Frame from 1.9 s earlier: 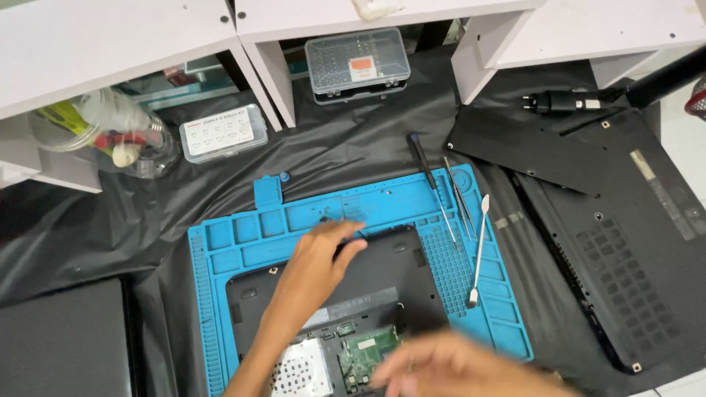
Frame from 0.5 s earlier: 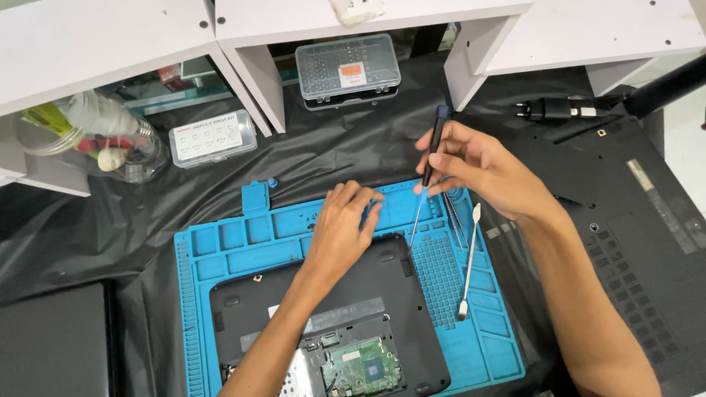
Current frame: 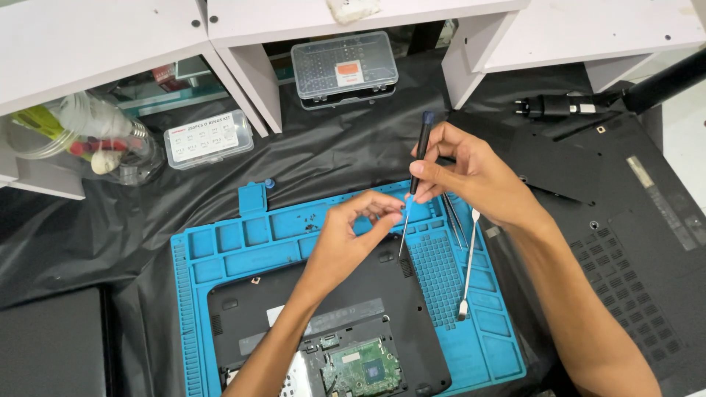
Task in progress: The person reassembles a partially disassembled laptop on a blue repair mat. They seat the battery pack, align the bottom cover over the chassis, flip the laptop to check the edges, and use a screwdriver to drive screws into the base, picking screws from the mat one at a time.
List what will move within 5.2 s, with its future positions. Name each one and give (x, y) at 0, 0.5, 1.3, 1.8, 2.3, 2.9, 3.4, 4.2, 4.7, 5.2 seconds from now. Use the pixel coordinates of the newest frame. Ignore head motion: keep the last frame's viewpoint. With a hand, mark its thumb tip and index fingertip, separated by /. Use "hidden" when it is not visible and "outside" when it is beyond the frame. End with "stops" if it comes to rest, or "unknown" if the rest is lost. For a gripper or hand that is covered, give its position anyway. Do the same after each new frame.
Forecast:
black and blue precision screwdriver: (415, 182) (439, 160) (507, 129) (428, 149) (435, 150) (453, 138) (468, 132) (578, 92) (559, 100) (569, 93)
left hand: (397, 217)/(401, 207) (391, 204)/(390, 202) (389, 193)/(396, 183) (361, 209)/(367, 197) (370, 207)/(368, 203) (337, 219)/(344, 217) (355, 226)/(360, 225) (432, 194)/(441, 187) (343, 209)/(360, 196) (372, 197)/(370, 190)
right hand: (418, 169)/(419, 157) (440, 153)/(445, 137) (512, 116)/(521, 99) (438, 146)/(443, 122) (445, 145)/(453, 120) (467, 134)/(480, 106) (485, 127)/(499, 99) (607, 79)/(638, 59) (585, 84)/(620, 63) (597, 85)/(639, 56)

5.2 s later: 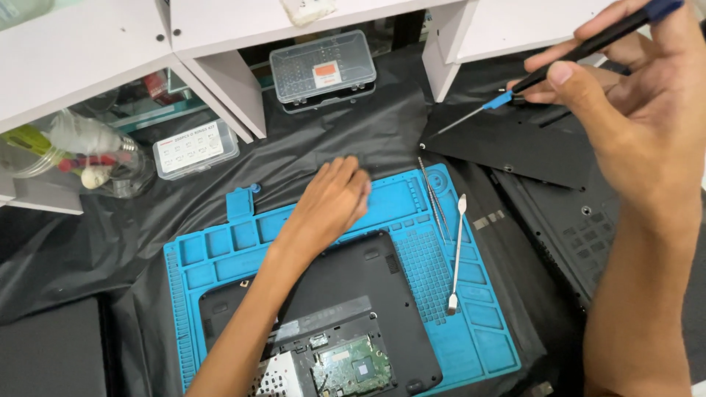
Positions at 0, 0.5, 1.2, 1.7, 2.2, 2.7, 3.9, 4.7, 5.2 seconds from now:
black and blue precision screwdriver: (532, 79) (533, 83) (456, 160) (403, 258) (399, 299) (404, 300) outside outside (475, 248)
black laptop bottom cover with cutouts: (319, 322) (319, 322) (319, 322) (332, 326) (325, 323) (322, 322) (319, 331) (406, 268) (525, 195)
left hand: (360, 195)/(358, 189) (424, 178)/(420, 179) (272, 269)/(271, 258) outside/(214, 386) outside (235, 392)/(211, 396) outside (278, 305)/(265, 303) (355, 317)/(354, 298)
right hand: (557, 70)/(594, 38) (565, 70)/(598, 38) (456, 132)/(463, 101) (380, 271)/(387, 255) (380, 323)/(401, 266) (377, 325)/(404, 263) outside outside/(346, 381) (428, 257)/(433, 225)

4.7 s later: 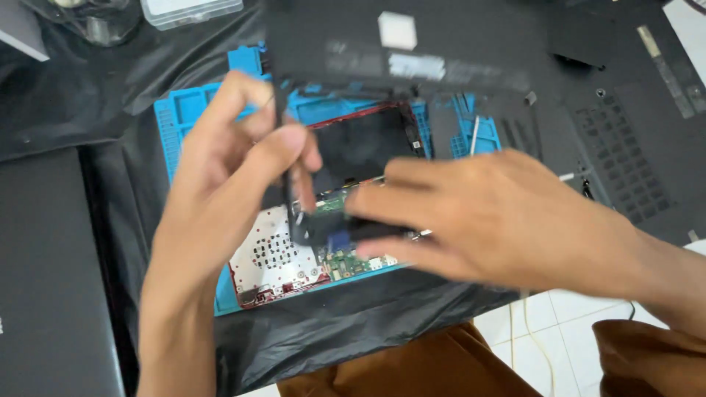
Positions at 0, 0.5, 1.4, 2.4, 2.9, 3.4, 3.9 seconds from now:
black and blue precision screwdriver: (414, 232) (485, 125) (513, 212) (498, 252) (491, 236) (476, 250) (486, 244)
black laptop bottom cover with cutouts: (447, 83) (545, 63) (522, 82) stops
left hand: (289, 129)/(274, 128) (360, 183)/(358, 166) (358, 191)/(367, 176) (456, 246)/(491, 235) (487, 273)/(475, 239) (481, 263)/(471, 232) (471, 291)/(463, 222)
right hand: (372, 271)/(362, 220) (433, 134)/(442, 102) (520, 212)/(563, 187) (493, 279)/(546, 260) (503, 255)/(522, 230) (489, 291)/(543, 253) (492, 264)/(505, 246)

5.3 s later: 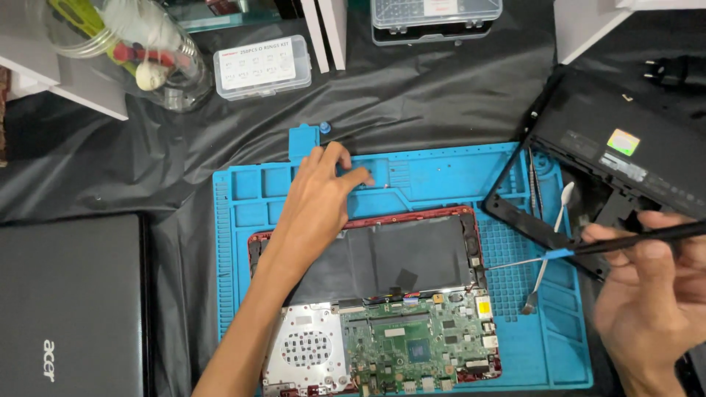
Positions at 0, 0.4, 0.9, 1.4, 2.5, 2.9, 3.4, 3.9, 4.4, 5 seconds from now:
black and blue precision screwdriver: (596, 247) (603, 257) (602, 261) (612, 250) (605, 236) (607, 235) (696, 302) outside outside outside
left hand: (336, 196)/(366, 182) (329, 184)/(354, 176) (327, 190)/(350, 182) (360, 183)/(376, 165) (457, 234)/(447, 226) (454, 244)/(452, 227) (479, 313)/(483, 260) (497, 344)/(502, 295) outside outside
right hand: (644, 245)/(643, 239) (669, 255)/(664, 236) (669, 259)/(655, 247) (676, 255)/(684, 243) (672, 241)/outside (678, 241)/outside outside outside outside outside

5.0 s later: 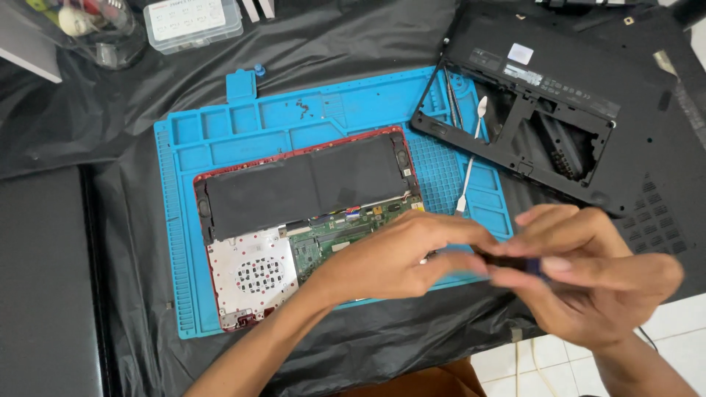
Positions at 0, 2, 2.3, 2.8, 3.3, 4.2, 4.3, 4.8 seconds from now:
black and blue precision screwdriver: (505, 262) hidden (643, 232) (502, 242) (477, 247) (472, 240) stops
black laptop bottom cover with cutouts: (548, 101) (553, 106) (477, 92) (321, 210) (321, 233) stops
left hand: (482, 279)/(487, 256) (444, 62)/(434, 60) (313, 65)/(313, 63) (162, 292)/(171, 281) (211, 311)/(205, 311) (220, 303)/(207, 298) stops

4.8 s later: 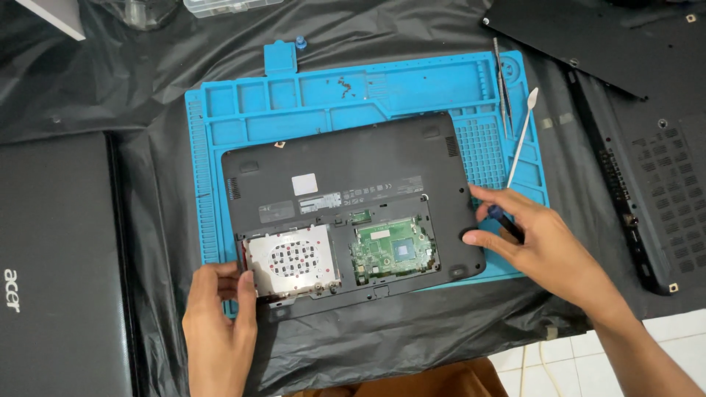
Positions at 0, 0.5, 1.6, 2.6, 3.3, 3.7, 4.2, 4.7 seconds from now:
black and blue precision screwdriver: (513, 229) (513, 234) (506, 242) (501, 255) (495, 318) (485, 329) (588, 268) (601, 126)
black laptop bottom cover with cutouts: (352, 208) (351, 208) (351, 211) (352, 215) (354, 218) (355, 219) (338, 182) (330, 121)
red laptop chassis with motherboard and battery: (352, 217) (352, 217) (353, 220) (357, 223) (358, 224) (359, 225) (349, 197) (349, 132)
left hand: (246, 274)/(235, 271) (247, 273)/(234, 270) (250, 293)/(235, 271) (326, 322)/(312, 298) (315, 327)/(313, 305) (307, 328)/(302, 306) (214, 265)/(141, 242) (142, 175)/(101, 134)
right hand: (470, 242)/(472, 188) (469, 240)/(477, 204) (472, 245)/(469, 195) (468, 256)/(477, 225) (450, 312)/(457, 260) (447, 313)/(464, 260) (526, 217)/(546, 179) (498, 126)/(512, 75)

